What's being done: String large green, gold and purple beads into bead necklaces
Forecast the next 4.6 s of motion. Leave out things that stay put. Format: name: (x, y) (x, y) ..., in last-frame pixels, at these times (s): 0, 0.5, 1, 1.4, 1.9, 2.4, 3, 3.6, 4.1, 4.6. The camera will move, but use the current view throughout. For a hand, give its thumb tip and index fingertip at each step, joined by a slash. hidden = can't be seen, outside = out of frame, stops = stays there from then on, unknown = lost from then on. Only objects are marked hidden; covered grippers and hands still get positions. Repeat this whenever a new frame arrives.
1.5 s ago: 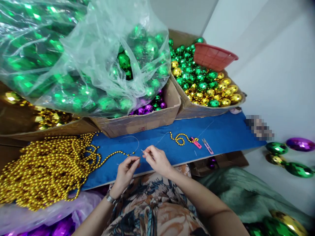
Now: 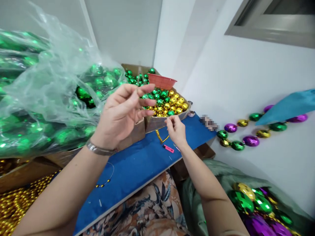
long needle with thread: (144, 132) (134, 154) (132, 162) (134, 158) (140, 143) (132, 150) (131, 154) (133, 160) (133, 162) (132, 164)
short strand of small gold beads: (162, 140) (156, 143) (147, 146) stops
large purple bead: hidden hidden hidden hidden (121, 120) (116, 140) (112, 145) (118, 154) (118, 157) (117, 158)
left hand: (142, 93)/(143, 94) (129, 160)/(128, 165) (129, 150)/(132, 152) (121, 128)/(124, 128) (126, 121)/(124, 114) (115, 140)/(114, 133) (115, 147)/(111, 139) (119, 158)/(114, 147) (119, 161)/(115, 151) (116, 159)/(115, 152)
right hand: (168, 119)/(168, 122) (144, 150)/(140, 145) (144, 159)/(142, 160) (148, 158)/(145, 161) (151, 151)/(148, 153) (146, 157)/(143, 159) (145, 159)/(143, 161) (142, 162)/(139, 163) (141, 164)/(139, 165) (141, 166)/(138, 168)

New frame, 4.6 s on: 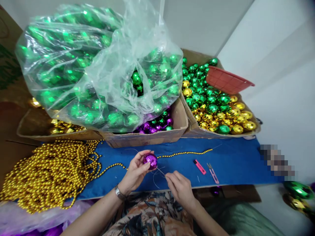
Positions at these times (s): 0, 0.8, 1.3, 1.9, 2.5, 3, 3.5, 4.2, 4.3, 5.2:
long needle with thread: (160, 170) (154, 164) (147, 164) (171, 153) (162, 169) (151, 168) (145, 166) (150, 168) (151, 169) (158, 154)
large purple bead: (150, 161) (159, 169) (153, 170) (171, 158) (162, 170) (155, 171) (149, 170) (148, 169) (149, 169) (163, 171)
small gold spacer bead: hidden hidden hidden hidden hidden hidden (134, 156) (143, 161) (145, 164) hidden
left hand: (150, 163)/(150, 152) (112, 152)/(112, 150) (109, 147)/(109, 146) (140, 162)/(140, 160) (109, 152)/(109, 151) (104, 155)/(105, 156) (134, 155)/(134, 154) (144, 162)/(142, 159) (144, 162)/(144, 163) (157, 163)/(156, 154)
right hand: (169, 178)/(165, 178) (168, 179)/(164, 177) (161, 178)/(158, 177) (175, 165)/(173, 168) (170, 177)/(168, 179) (163, 177)/(160, 180) (157, 177)/(154, 178) (158, 175)/(156, 177) (158, 175)/(156, 176) (164, 167)/(161, 168)

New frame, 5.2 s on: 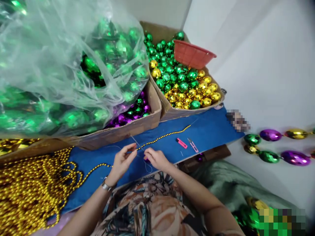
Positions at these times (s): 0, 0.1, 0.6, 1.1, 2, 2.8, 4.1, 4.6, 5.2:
long needle with thread: (138, 144) (140, 144) (154, 134) outside (194, 123) (173, 134) (156, 148) (152, 150) (150, 151)
short strand of small gold beads: (164, 136) (164, 136) (164, 136) (174, 133) (169, 134) stops
large purple bead: (147, 158) (147, 159) (151, 154) (152, 140) (153, 149) stops
large green bead: (195, 104) (195, 104) (195, 104) (195, 104) (198, 103) (160, 113) (146, 141) (140, 143) (138, 144)
small gold spacer bead: hidden hidden hidden (154, 141) hidden (155, 161) stops
left hand: (137, 152)/(136, 145) (144, 158)/(141, 146) (154, 158)/(156, 150) (154, 142)/(157, 136) (206, 106)/(204, 102) (162, 106)/(162, 106) (146, 144)/(142, 134) (138, 145)/(136, 135) (138, 146)/(135, 136)
right hand: (146, 154)/(144, 156) (146, 153)/(144, 155) (156, 150)/(153, 153) outside (199, 140)/(189, 139) (184, 147)/(180, 146) (165, 155)/(160, 154) (161, 156)/(156, 155) (159, 157)/(154, 157)

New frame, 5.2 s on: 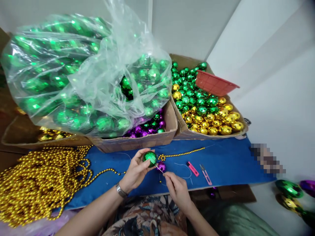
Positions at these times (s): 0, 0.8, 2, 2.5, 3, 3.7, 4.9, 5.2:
long needle with thread: (159, 169) (159, 171) (146, 170) (138, 173) (143, 174) (145, 169) (162, 160) (166, 157)
large green bead: (150, 159) (150, 161) (151, 173) (143, 177) (146, 176) (152, 177) hidden hidden
small gold spacer bead: hidden hidden hidden (124, 161) (133, 163) hidden hidden hidden
left hand: (150, 161)/(149, 150) (149, 164)/(149, 153) (91, 155)/(93, 154) (124, 161)/(126, 159) (132, 163)/(133, 162) (145, 167)/(146, 167) (188, 95)/(184, 91) (191, 113)/(190, 107)
right hand: (168, 178)/(163, 176) (167, 178)/(162, 177) (160, 182)/(156, 181) (154, 183)/(150, 184) (157, 183)/(153, 183) (154, 177)/(150, 175) unknown

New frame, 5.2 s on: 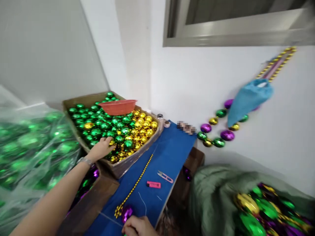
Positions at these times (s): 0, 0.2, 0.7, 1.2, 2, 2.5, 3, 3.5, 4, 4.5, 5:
long needle with thread: (111, 219) (110, 225) (112, 227) outside outside outside outside outside outside outside outside
large gold bead: (111, 142) (114, 142) (89, 185) outside outside outside outside outside outside outside outside
left hand: (115, 145)/(112, 140) (117, 147)/(116, 141) (88, 190)/(81, 172) outside outside outside outside outside outside outside outside
right hand: (124, 230)/(122, 235) outside (127, 235)/outside outside outside outside outside outside outside outside outside

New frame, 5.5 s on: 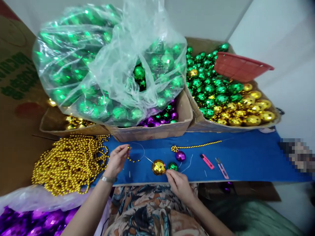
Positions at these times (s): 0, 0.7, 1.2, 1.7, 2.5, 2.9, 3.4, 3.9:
long needle with thread: (154, 164) (154, 164) (154, 160) (156, 162) (250, 141) hidden hidden (273, 148)
short strand of small gold beads: (195, 146) (195, 146) (195, 146) (195, 146) (195, 146) (207, 147) (205, 148) (208, 147)
large purple bead: (180, 156) (180, 156) (180, 156) (180, 156) (181, 158) (184, 152) (179, 148) (175, 146)
large green bead: (173, 167) (173, 167) (173, 167) (173, 167) (171, 157) (163, 144) (172, 147) (165, 143)
large gold bead: (158, 167) (158, 167) (158, 163) (160, 160) (162, 155) (155, 145) (156, 148) (156, 150)
small gold spacer bead: (129, 148) (145, 156) hidden hidden hidden hidden hidden (157, 158)
left hand: (128, 147)/(128, 147) (143, 155)/(143, 153) (148, 160)/(148, 160) (155, 166)/(156, 156) (168, 159)/(166, 151) (160, 146)/(157, 139) (157, 153)/(156, 140) (146, 136)/(148, 132)
right hand: (168, 175)/(164, 175) (168, 174)/(164, 173) (163, 168)/(161, 161) (164, 166)/(158, 163) (229, 166)/(218, 165) unknown

